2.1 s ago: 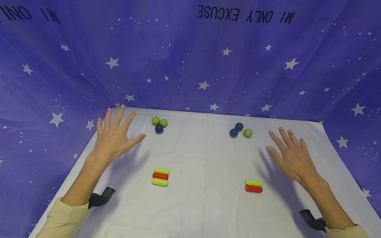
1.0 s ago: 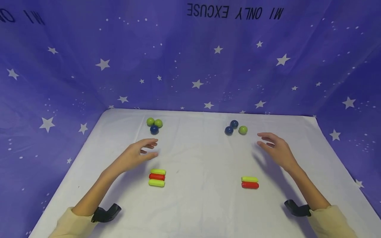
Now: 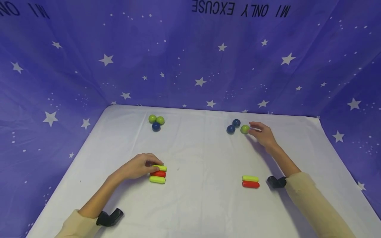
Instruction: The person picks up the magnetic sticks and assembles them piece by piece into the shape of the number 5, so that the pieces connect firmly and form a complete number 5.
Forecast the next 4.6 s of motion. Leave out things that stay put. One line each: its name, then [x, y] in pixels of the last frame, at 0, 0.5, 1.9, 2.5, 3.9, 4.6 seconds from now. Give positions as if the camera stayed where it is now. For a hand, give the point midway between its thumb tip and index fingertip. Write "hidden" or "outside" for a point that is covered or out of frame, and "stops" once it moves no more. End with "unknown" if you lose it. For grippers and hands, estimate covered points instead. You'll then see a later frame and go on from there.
yellow magnetic stick: [159, 168] [160, 165] [191, 137] [201, 135] [205, 138] [205, 138]
green magnetic ball: [245, 129] [245, 129] [222, 135] [215, 137] stops
blue magnetic ball: [156, 127] [156, 127] [156, 127] [156, 127] [155, 125] [166, 129]
left hand: [158, 168] [159, 166] [191, 137] [201, 135] [159, 122] [165, 128]
right hand: [249, 127] [247, 128] [224, 136] [215, 137] stops

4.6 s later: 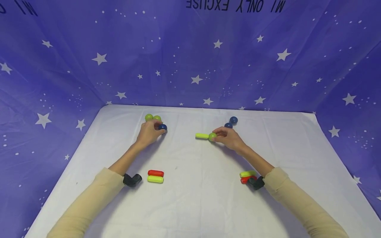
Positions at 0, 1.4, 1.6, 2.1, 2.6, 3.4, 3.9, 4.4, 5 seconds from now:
blue magnetic ball: [163, 128] [191, 135] stops
red magnetic stick: [155, 173] [155, 173] [155, 173] [155, 173] [155, 173] [156, 173] [159, 173] [178, 154] [188, 146]
left hand: [162, 127] [190, 135] [190, 135] [190, 135] [184, 136] [154, 173] [156, 173] [177, 155] [187, 147]

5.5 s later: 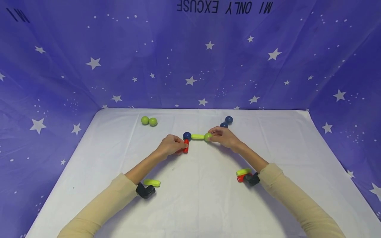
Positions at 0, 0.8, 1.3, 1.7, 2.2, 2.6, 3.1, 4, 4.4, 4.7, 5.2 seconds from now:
blue magnetic ball: [224, 126] [223, 126] [223, 126] [220, 127] [196, 148] [188, 155] stops
yellow magnetic stick: [243, 172] [243, 172] [243, 172] [243, 172] [243, 172] [243, 172] [243, 172] [243, 172] [244, 171] [244, 171] [230, 162]
left hand: [184, 145] [186, 135] [186, 135] [186, 135] [186, 135] [186, 135] [183, 142] [185, 157] stops
right hand: [207, 136] [214, 131] [223, 125] [220, 126] [197, 148] [188, 156] [188, 157] [211, 157] [235, 168] [242, 171] [229, 163]

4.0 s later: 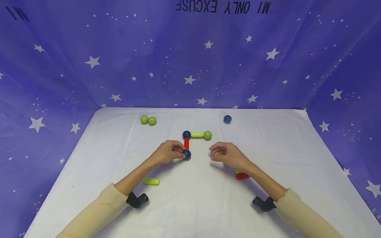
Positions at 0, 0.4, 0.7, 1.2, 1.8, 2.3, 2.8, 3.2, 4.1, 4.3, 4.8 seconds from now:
yellow magnetic stick: [239, 171] [241, 170] [242, 169] [229, 160] [201, 154] stops
blue magnetic ball: [227, 119] [227, 119] [227, 119] [227, 119] [227, 119] [227, 119] [227, 119] [227, 119] [220, 129] [216, 136] [209, 153]
right hand: [210, 156] [234, 166] [240, 170] [227, 162] [198, 155] [195, 153] [219, 126] [230, 116] [220, 129] [216, 137] [209, 154]

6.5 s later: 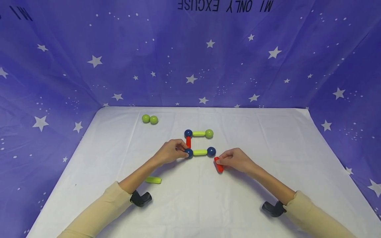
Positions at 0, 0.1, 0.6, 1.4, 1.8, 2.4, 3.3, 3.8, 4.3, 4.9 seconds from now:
green magnetic ball: [146, 118] [146, 118] [146, 118] [146, 118] [146, 118] [146, 116] [192, 157] [213, 175] stops
left hand: [187, 154] [186, 154] [187, 154] [186, 154] [161, 125] [144, 115] [190, 158] [211, 177] stops
right hand: [217, 163] [216, 162] [214, 161] [211, 152] [210, 152] [210, 152] [210, 152] [210, 152] [213, 154] [216, 176]

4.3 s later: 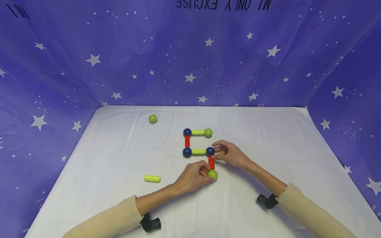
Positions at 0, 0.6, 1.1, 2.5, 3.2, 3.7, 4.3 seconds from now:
yellow magnetic stick: [152, 178] [152, 178] hidden [199, 176] stops
green magnetic ball: [153, 119] [153, 119] [153, 119] [153, 119] [153, 119] [153, 119] [164, 131]
left hand: [212, 177] [211, 177] [188, 170] [202, 178] [186, 149] [152, 115] [161, 129]
right hand: [212, 153] [214, 175] stops

